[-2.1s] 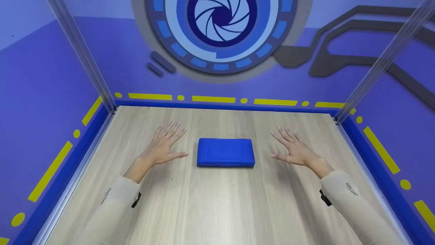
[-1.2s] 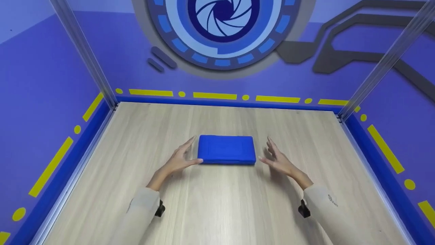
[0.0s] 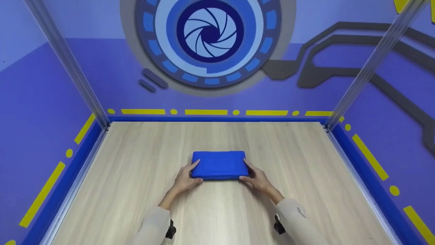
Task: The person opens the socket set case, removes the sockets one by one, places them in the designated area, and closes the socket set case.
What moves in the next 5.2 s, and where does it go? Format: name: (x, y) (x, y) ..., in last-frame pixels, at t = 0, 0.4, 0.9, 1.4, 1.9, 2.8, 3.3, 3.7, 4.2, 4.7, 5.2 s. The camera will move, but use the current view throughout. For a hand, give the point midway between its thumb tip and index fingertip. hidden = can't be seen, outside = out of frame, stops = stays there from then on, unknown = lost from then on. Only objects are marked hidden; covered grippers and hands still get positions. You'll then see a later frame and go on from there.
right hand: (245, 169) (244, 170) (242, 169) (244, 168) (245, 166) (245, 181) (222, 174) (220, 174) (223, 178) (251, 170) (249, 176)

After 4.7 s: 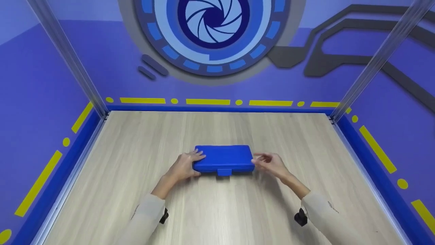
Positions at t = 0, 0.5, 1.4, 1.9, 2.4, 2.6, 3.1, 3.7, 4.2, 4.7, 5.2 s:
blue plastic socket set case: (223, 159) (223, 162) (225, 164) (225, 165) (226, 160) (226, 160) (225, 162) (225, 165) (224, 164) (224, 167) (223, 171)
left hand: (206, 166) (207, 170) (207, 166) (203, 158) (203, 163) (204, 165) (205, 172) (205, 174) (203, 172) (201, 175) (200, 181)
right hand: (255, 162) (253, 167) (251, 167) (254, 156) (256, 139) (253, 141) (246, 160) (247, 165) (253, 166) (254, 170) (254, 176)

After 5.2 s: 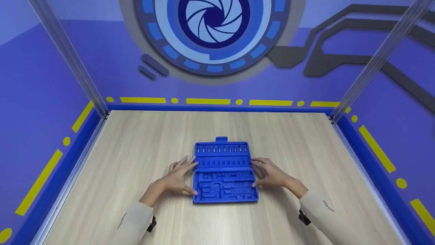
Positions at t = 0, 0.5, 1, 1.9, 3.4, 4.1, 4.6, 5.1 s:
small metal bit socket: (198, 150) (198, 150) (198, 150) (198, 150) (201, 142) (200, 145) (201, 144) (220, 142)
right hand: (254, 175) (254, 177) (238, 158) (204, 152) (201, 152) (199, 153) (203, 149) (222, 143)

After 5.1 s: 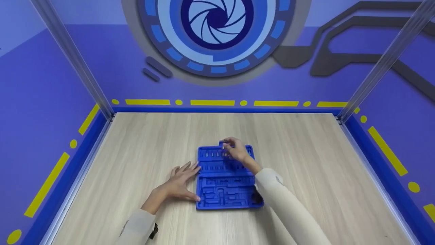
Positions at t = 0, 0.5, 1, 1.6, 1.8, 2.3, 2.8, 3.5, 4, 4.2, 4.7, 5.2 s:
small metal bit socket: (224, 146) (245, 144) (256, 150) (259, 160) stops
right hand: (226, 145) (247, 145) (258, 152) (260, 161) (259, 162) (260, 162) (261, 157) (234, 155) (211, 155) (206, 155) stops

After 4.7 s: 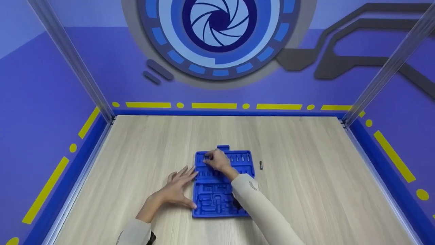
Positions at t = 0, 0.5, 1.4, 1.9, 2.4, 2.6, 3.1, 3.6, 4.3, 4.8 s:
small metal bit socket: (205, 158) (204, 157) (207, 158) (217, 153) (237, 152) (247, 153) (265, 155) (267, 162) (267, 166) (266, 166)
right hand: (207, 160) (207, 160) (208, 161) (219, 154) (239, 152) (248, 154) (266, 157) (269, 164) (267, 168) (267, 168)

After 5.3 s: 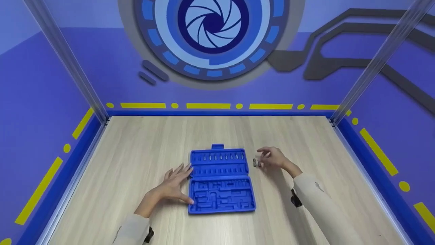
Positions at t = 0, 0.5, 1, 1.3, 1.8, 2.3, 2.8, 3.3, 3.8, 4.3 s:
small metal bit socket: (205, 157) (205, 157) (205, 157) (205, 157) (206, 157) (206, 156) (205, 156) (206, 156) (211, 154) (224, 151)
right hand: (261, 157) (238, 150) (214, 157) (207, 158) (207, 158) (207, 158) (207, 159) (208, 160) (212, 159) (226, 153)

